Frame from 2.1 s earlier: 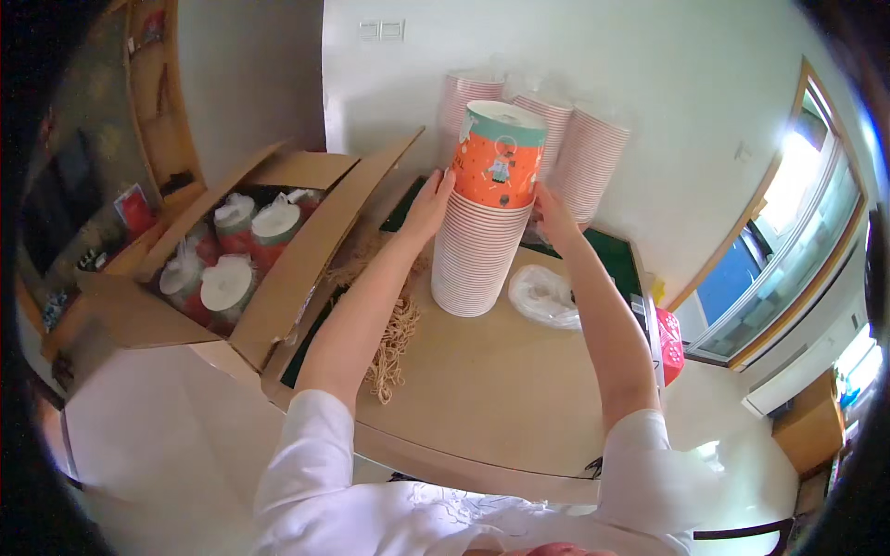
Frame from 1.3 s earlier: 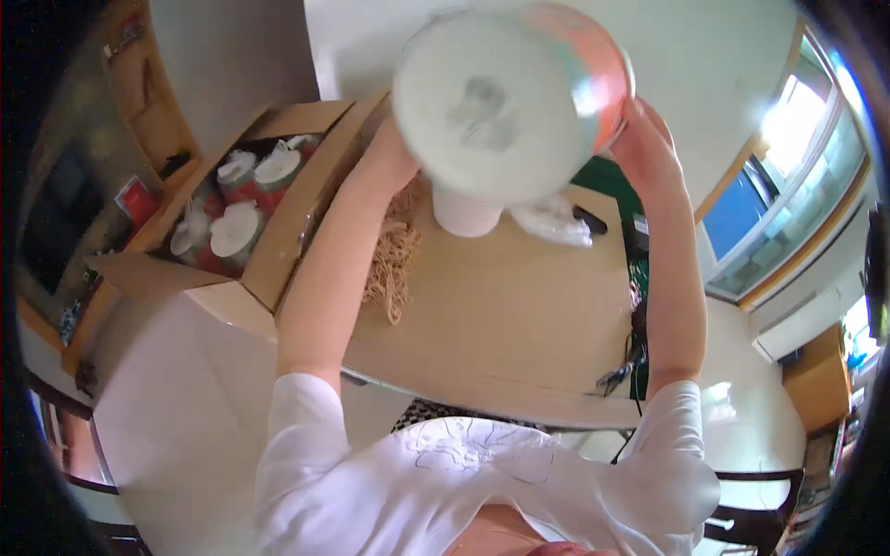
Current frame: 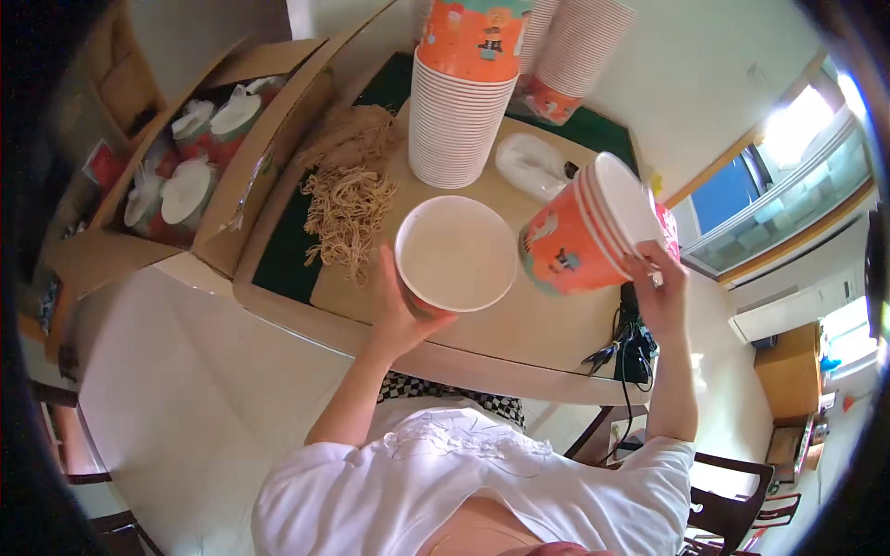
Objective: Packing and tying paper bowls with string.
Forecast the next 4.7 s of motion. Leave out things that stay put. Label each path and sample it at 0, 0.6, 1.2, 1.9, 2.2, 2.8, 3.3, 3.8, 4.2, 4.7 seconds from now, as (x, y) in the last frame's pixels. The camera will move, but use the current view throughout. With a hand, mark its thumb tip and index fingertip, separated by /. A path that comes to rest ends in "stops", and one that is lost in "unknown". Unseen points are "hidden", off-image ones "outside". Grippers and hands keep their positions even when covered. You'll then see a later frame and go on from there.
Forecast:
orange paper bowl: (573, 239) (570, 294) (577, 292) (569, 298) stops
orange paper bowl: hidden (604, 281) (629, 235) stops
orange paper bowl: hidden hidden hidden (654, 222) (667, 179) (539, 201) (542, 204) (544, 205) (544, 205) (540, 214)
left hand: (462, 320)/(412, 241) (586, 336)/(559, 258) (565, 356)/(578, 302) (491, 346)/(507, 298) (497, 349)/(508, 324) outside (519, 551)/outside (499, 531)/(502, 530) (447, 188)/(447, 178) (509, 182)/(497, 178)
right hand: (633, 260)/(632, 258) (620, 324)/(624, 319) (648, 236)/(649, 237) (678, 230)/(678, 226) (693, 221)/(695, 219) (547, 234)/(546, 232) (553, 230)/(553, 228) (565, 207)/(565, 202) (589, 186)/(596, 182) (578, 195)/(587, 195)

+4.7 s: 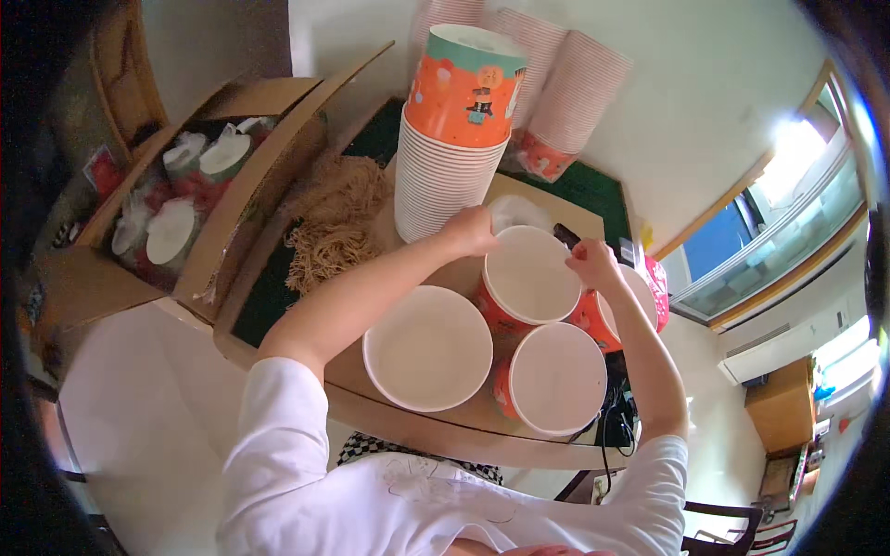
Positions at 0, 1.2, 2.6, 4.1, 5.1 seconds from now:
orange paper bowl: (533, 274) (542, 252) (407, 265) stops
piece of jute string: hidden hidden hidden (288, 210) (304, 167)
left hand: (496, 248)/(484, 243) (491, 257)/(488, 209) (318, 285)/(316, 288) (288, 211)/(273, 201) (284, 98)/(298, 87)
right hand: (567, 261)/(576, 260) (593, 245)/(594, 231) (580, 364)/(565, 340) (475, 479)/(466, 468) (441, 471)/(431, 465)

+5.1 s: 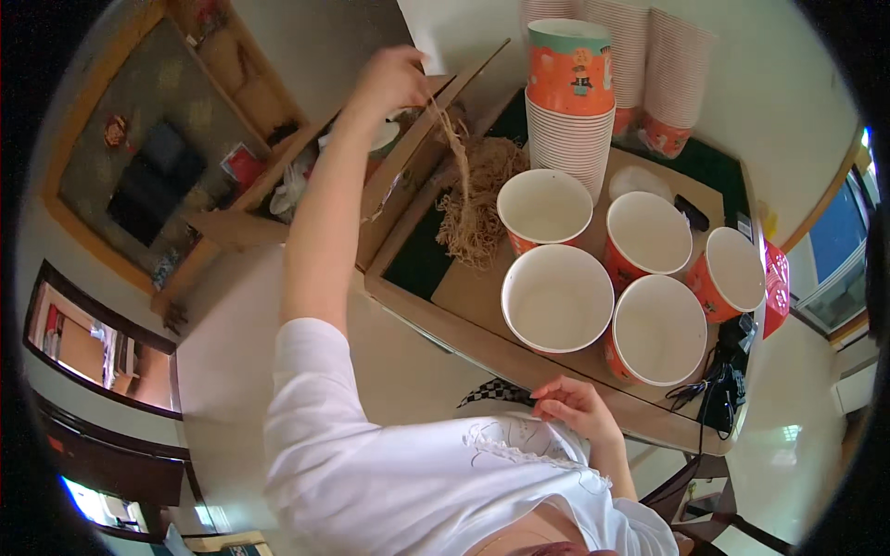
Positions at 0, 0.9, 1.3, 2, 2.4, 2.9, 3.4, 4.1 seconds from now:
piece of jute string: (451, 136) (434, 171) (446, 187) (466, 212) (482, 196) (564, 158) (541, 170) (511, 216)
left hand: (428, 86)/(437, 77) (456, 198)/(435, 163) (473, 229)/(471, 212) (467, 178)/(474, 178) (461, 167)/(468, 169) (468, 227)/(464, 208) (524, 243)/(532, 233) (484, 289)/(498, 284)
right hand: (546, 404)/(539, 397) (439, 152)/(436, 159) outside (488, 228)/(489, 219) (503, 224)/(508, 227) (594, 99)/(580, 109) (557, 105)/(547, 119) (544, 110)/(522, 125)

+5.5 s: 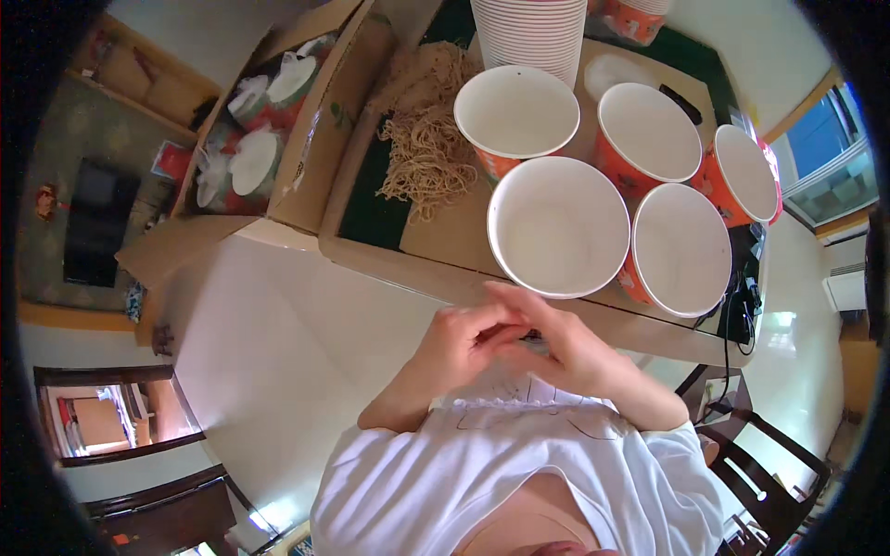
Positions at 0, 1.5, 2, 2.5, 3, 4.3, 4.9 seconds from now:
piece of jute string: (517, 334) (544, 311) (547, 313) (558, 319) (568, 318) (561, 321) (557, 341)
left hand: (519, 336)/(520, 324) (534, 308)/(529, 310) (540, 312)/(533, 311) (552, 318)/(546, 314) (560, 316)/(549, 315) (558, 311)/(550, 312) (487, 252)/(487, 246)
right hand: (508, 356)/(495, 290) (553, 317)/(548, 313) (553, 319)/(551, 315) (560, 324)/(558, 320) (570, 322)/(568, 318) (567, 319)/(566, 316) (562, 339)/(564, 336)

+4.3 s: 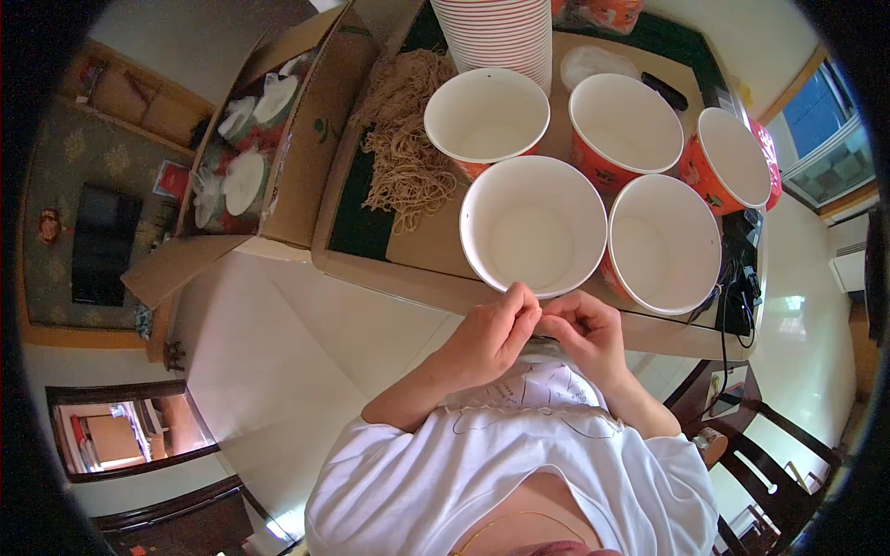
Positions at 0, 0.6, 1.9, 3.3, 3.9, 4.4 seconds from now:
orange paper bowl: (534, 228) (533, 234) (478, 249) (483, 265) (510, 239) (510, 239)
piece of jute string: (540, 322) (536, 343) (523, 298) (548, 304) (567, 264) (570, 269)
left hand: (535, 313)/(527, 314) (460, 257)/(459, 251) (509, 310)/(514, 287) (536, 305)/(540, 299) (549, 246)/(552, 252) (553, 240)/(558, 248)
right hand: (546, 320)/(545, 317) (541, 341)/(543, 338) (530, 308)/(537, 303) (550, 309)/(558, 302) (585, 310)/(588, 298) (580, 285)/(577, 264)

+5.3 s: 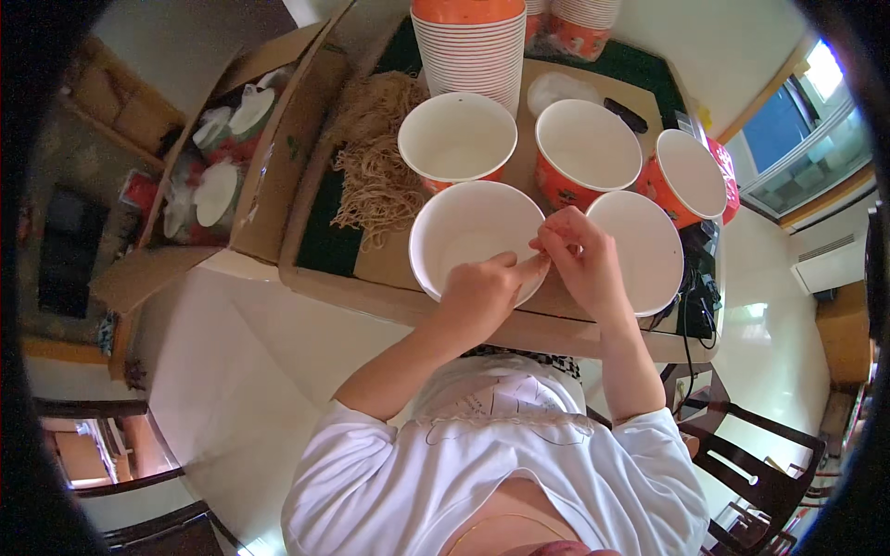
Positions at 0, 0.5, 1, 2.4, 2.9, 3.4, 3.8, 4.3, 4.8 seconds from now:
piece of jute string: (534, 253) (530, 255) (532, 258) (516, 274) (523, 267) (522, 271) (509, 265) (508, 263) (520, 269)
left hand: (525, 281)/(544, 263) (531, 261)/(531, 258) (522, 253)/(528, 259) (505, 264)/(499, 262) (509, 263)/(502, 259) (517, 276)/(520, 267) (514, 268)/(507, 267) (498, 255)/(501, 242) (522, 257)/(516, 249)
right hand: (547, 233)/(547, 231) (543, 254)/(542, 248) (541, 270)/(539, 257) (524, 281)/(529, 269) (531, 278)/(533, 270) (530, 275)/(536, 266) (522, 275)/(531, 269) (526, 276)/(533, 274) (534, 280)/(539, 276)

